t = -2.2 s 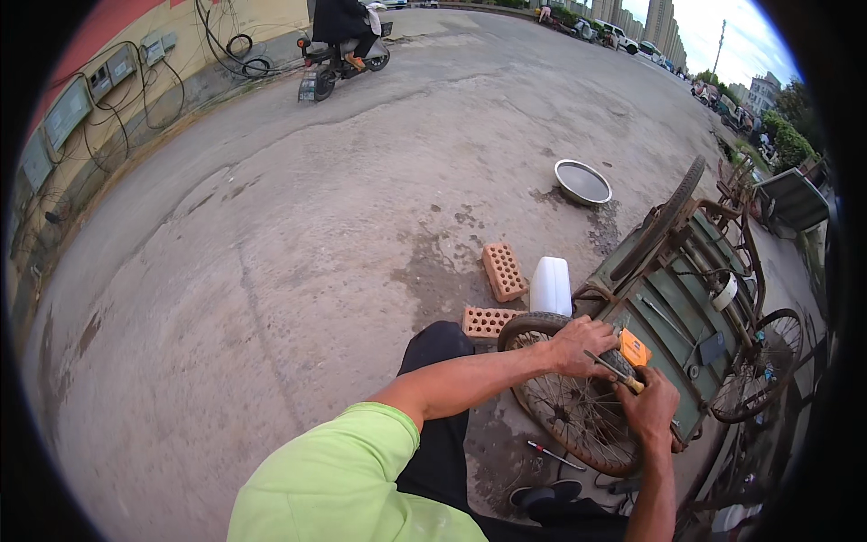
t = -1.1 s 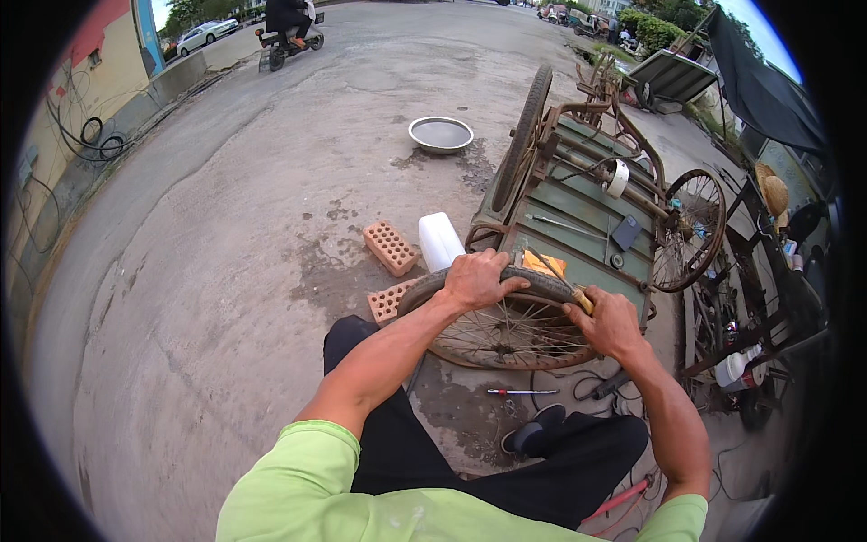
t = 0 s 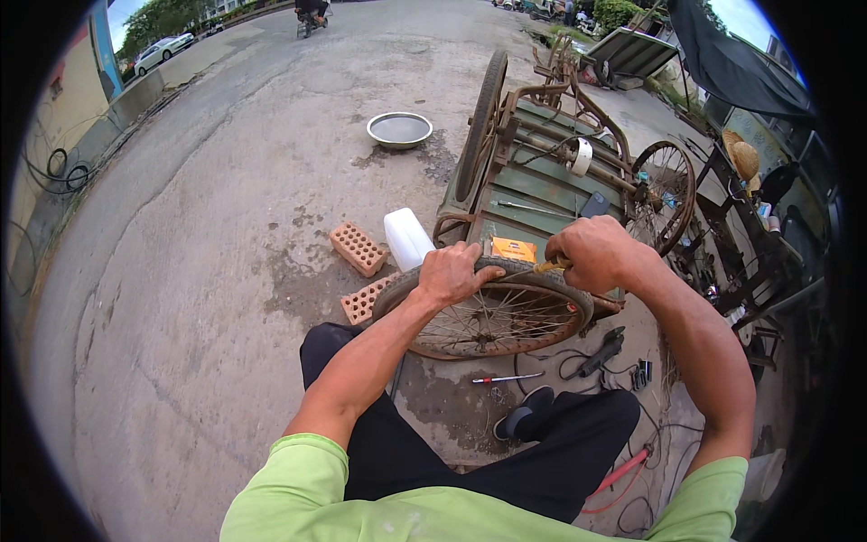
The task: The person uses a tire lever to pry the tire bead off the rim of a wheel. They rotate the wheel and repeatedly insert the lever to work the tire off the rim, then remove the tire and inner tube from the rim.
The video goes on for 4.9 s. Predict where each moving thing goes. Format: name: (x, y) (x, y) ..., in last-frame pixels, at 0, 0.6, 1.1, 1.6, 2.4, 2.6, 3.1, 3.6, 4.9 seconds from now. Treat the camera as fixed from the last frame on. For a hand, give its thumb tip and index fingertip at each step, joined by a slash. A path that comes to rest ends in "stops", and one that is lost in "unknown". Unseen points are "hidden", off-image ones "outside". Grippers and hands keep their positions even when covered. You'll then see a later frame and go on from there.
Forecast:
rusty spoked wheel with tire: (481, 312) (478, 303) (480, 296) (485, 291) (488, 285) (484, 285) (481, 288) (473, 293) (497, 322)
wooden-handled tire lever: (540, 268) (522, 280) (514, 282) (497, 299) (475, 292) (465, 292) (489, 299) (541, 338) (516, 281)
left hand: (502, 273)/(471, 258) (476, 275)/(473, 242) (477, 261)/(473, 231) (487, 253)/(482, 225) (455, 257)/(443, 238) (453, 263)/(445, 239) (457, 260)/(448, 235) (440, 257)/(427, 237) (477, 288)/(463, 263)
right hand: (575, 272)/(558, 257) (532, 300)/(532, 278) (508, 308)/(517, 277) (478, 321)/(492, 307) (454, 309)/(469, 300) (445, 302)/(463, 294) (477, 321)/(490, 315) (547, 365)/(550, 358) (522, 296)/(532, 273)

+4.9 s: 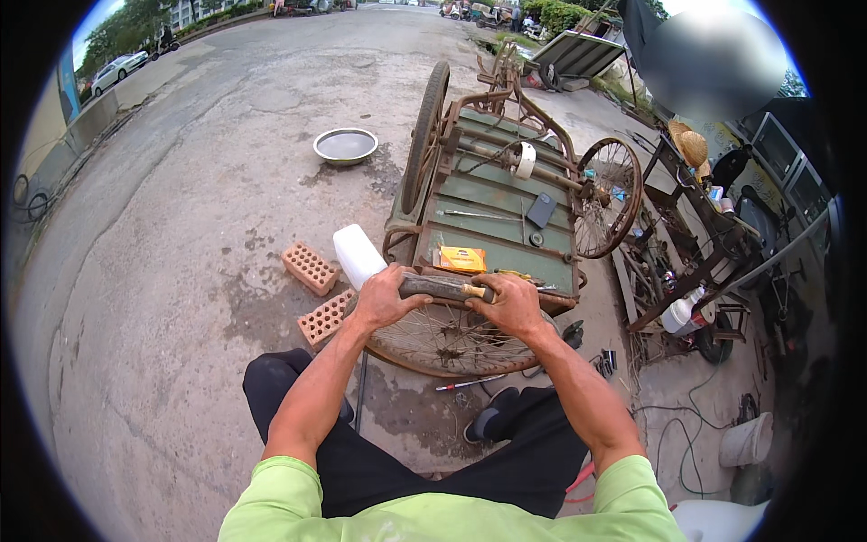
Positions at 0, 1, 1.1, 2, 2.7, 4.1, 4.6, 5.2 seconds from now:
rusty spoked wheel with tire: (448, 328) (440, 322) (441, 321) (433, 322) (438, 318) (453, 299) (442, 303) (444, 315)
wooden-handled tire lever: (462, 287) (462, 264) (460, 261) (501, 294) (475, 306) hidden (465, 301) (505, 294)
left hand: (425, 297)/(409, 274) (442, 283)/(414, 270) (441, 283)/(413, 270) (449, 284)/(417, 273) (431, 295)/(414, 267) (431, 268)/(435, 243) (415, 273)/(418, 242) (425, 290)/(429, 257)
right hand: (470, 301)/(478, 278) (461, 285)/(481, 269) (461, 284)/(479, 268) (522, 305)/(527, 290) (480, 328)/(491, 317) (416, 317)/(436, 309) (462, 325)/(473, 317) (529, 313)/(527, 302)

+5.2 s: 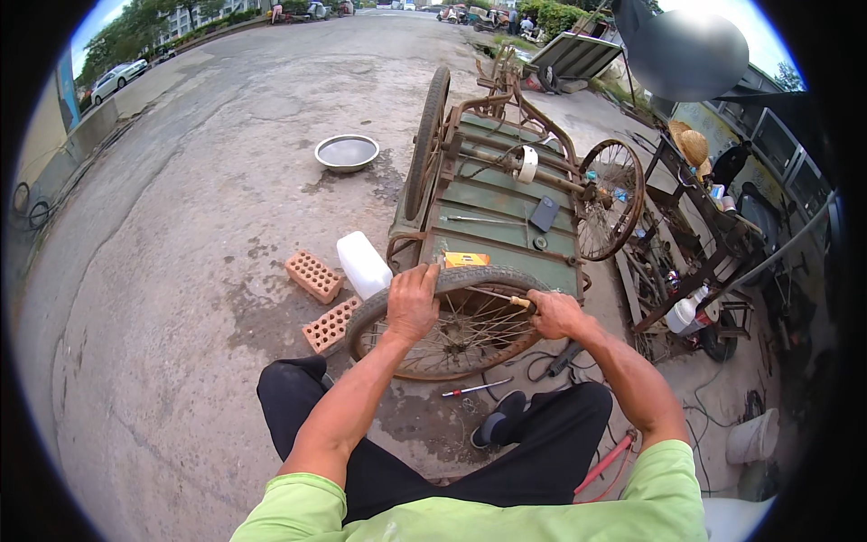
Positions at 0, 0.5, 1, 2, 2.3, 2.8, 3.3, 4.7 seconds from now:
wooden-handled tire lever: (511, 299) (545, 276) (514, 278) (472, 280) (472, 273) (511, 315) (506, 300) hidden
left hand: (431, 297)/(435, 264) (416, 295)/(410, 263) (410, 297)/(397, 268) (456, 297)/(436, 277) (459, 293)/(436, 276) (463, 292)/(435, 274) (469, 294)/(441, 279) (449, 301)/(449, 267)
right hand: (535, 318)/(533, 308) (537, 292)/(538, 275) (513, 299)/(521, 273) (473, 303)/(489, 279) (476, 295)/(490, 279) (529, 323)/(534, 308) (519, 299)/(525, 298) (432, 333)/(445, 319)

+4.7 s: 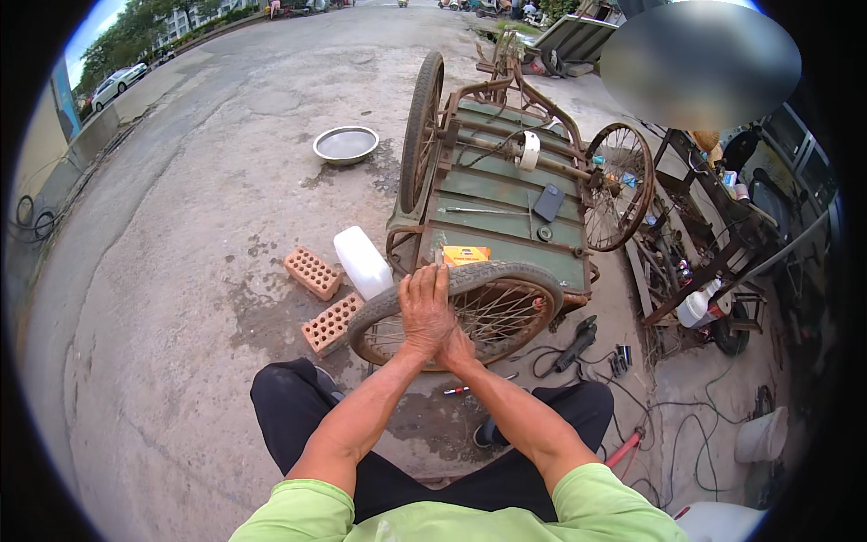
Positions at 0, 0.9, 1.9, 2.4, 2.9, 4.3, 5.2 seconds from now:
rusty spoked wheel with tire: (458, 316) (450, 318) (445, 330) (465, 337) (456, 332) (448, 320) (456, 309)
wooden-handled tire lever: hidden (523, 338) (519, 287) (472, 284) (452, 272) (490, 296) (451, 314)
left hand: (447, 300)/(444, 264) (421, 296)/(413, 259) (426, 308)/(403, 277) (450, 311)/(433, 281) (449, 297)/(425, 283) (442, 297)/(421, 266) (438, 287)/(432, 252)
right hand: (432, 332)/(446, 317) (544, 358)/(544, 353) (517, 306)/(521, 279) (481, 309)/(490, 281) (463, 295)/(470, 272) (506, 314)/(512, 302) (438, 328)/(455, 318)

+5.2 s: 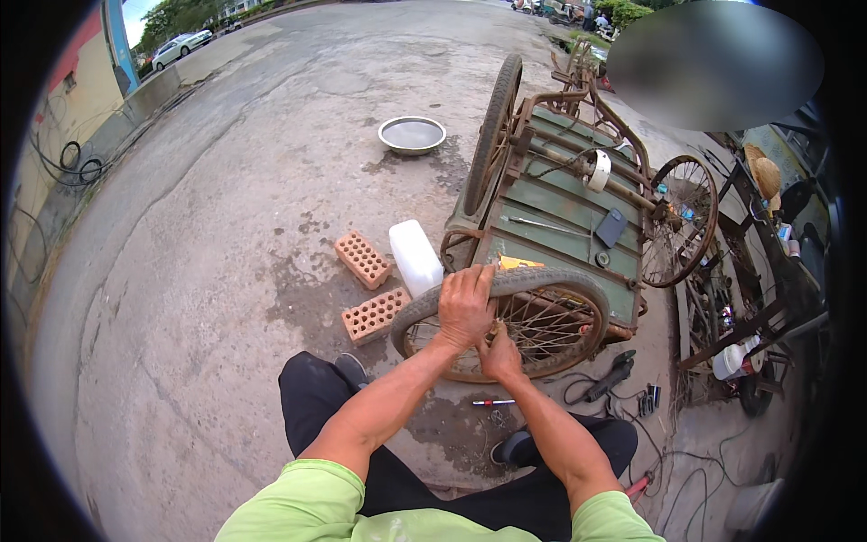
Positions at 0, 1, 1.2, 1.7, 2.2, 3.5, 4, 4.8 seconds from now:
rusty spoked wheel with tire: (501, 325) (484, 333) (482, 334) (506, 347) (490, 351) (489, 345) (489, 344) (490, 327)
wooden-handled tire lever: (493, 327) (579, 288) (570, 287) (554, 298) (524, 302) (567, 337) (562, 329) (523, 338)
left hand: (487, 299)/(487, 263) (453, 307)/(444, 274) (454, 306)/(431, 275) (464, 309)/(441, 280) (502, 320)/(482, 292) (515, 319)/(483, 292) (514, 311)/(490, 282) (491, 291)/(488, 258)
right hand: (478, 339)/(497, 331) (578, 309)/(586, 288) (565, 310)/(577, 288) (558, 323)/(574, 301) (527, 332)/(541, 303) (589, 343)/(594, 345) (566, 335)/(581, 340) (506, 358)/(517, 354)

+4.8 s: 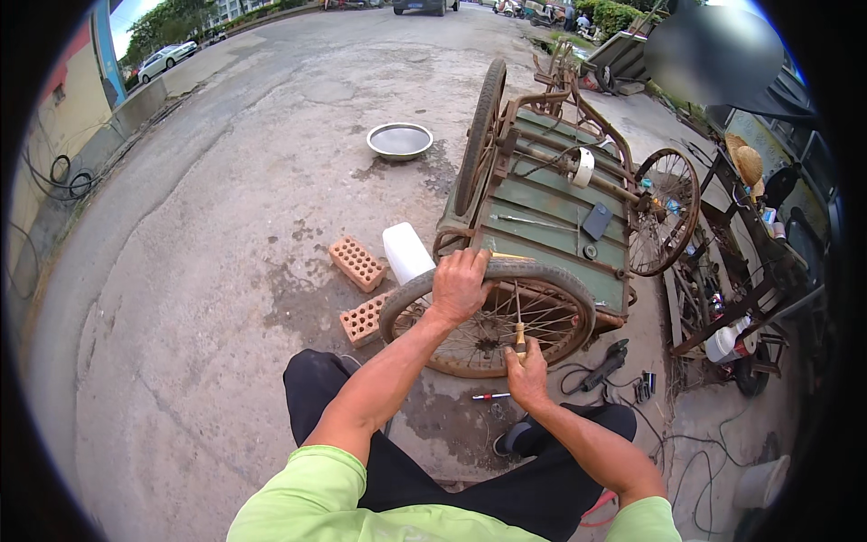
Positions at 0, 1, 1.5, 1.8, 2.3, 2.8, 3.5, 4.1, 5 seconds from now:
rusty spoked wheel with tire: (488, 318) (490, 303) (487, 298) (490, 296) (484, 302) (483, 315) (486, 328) stops
wooden-handled tire lever: (519, 328) (487, 302) (474, 300) (475, 301) (524, 305) (564, 261) (549, 283) (520, 269) (532, 276)
left hand: (486, 284)/(483, 253) (452, 279)/(443, 250) (445, 275)/(437, 251) (455, 275)/(446, 248) (435, 269)/(425, 244) (416, 292)/(398, 266) (484, 301)/(465, 276) (493, 294)/(462, 280) (486, 292)/(452, 274)
right hand: (504, 348)/(515, 344) (472, 323)/(489, 316) (454, 311)/(474, 303) (456, 306)/(477, 295) (543, 337)/(545, 327) (558, 280)/(560, 266) (533, 311)/(549, 287) (515, 296)/(534, 270) (527, 300)/(536, 273)

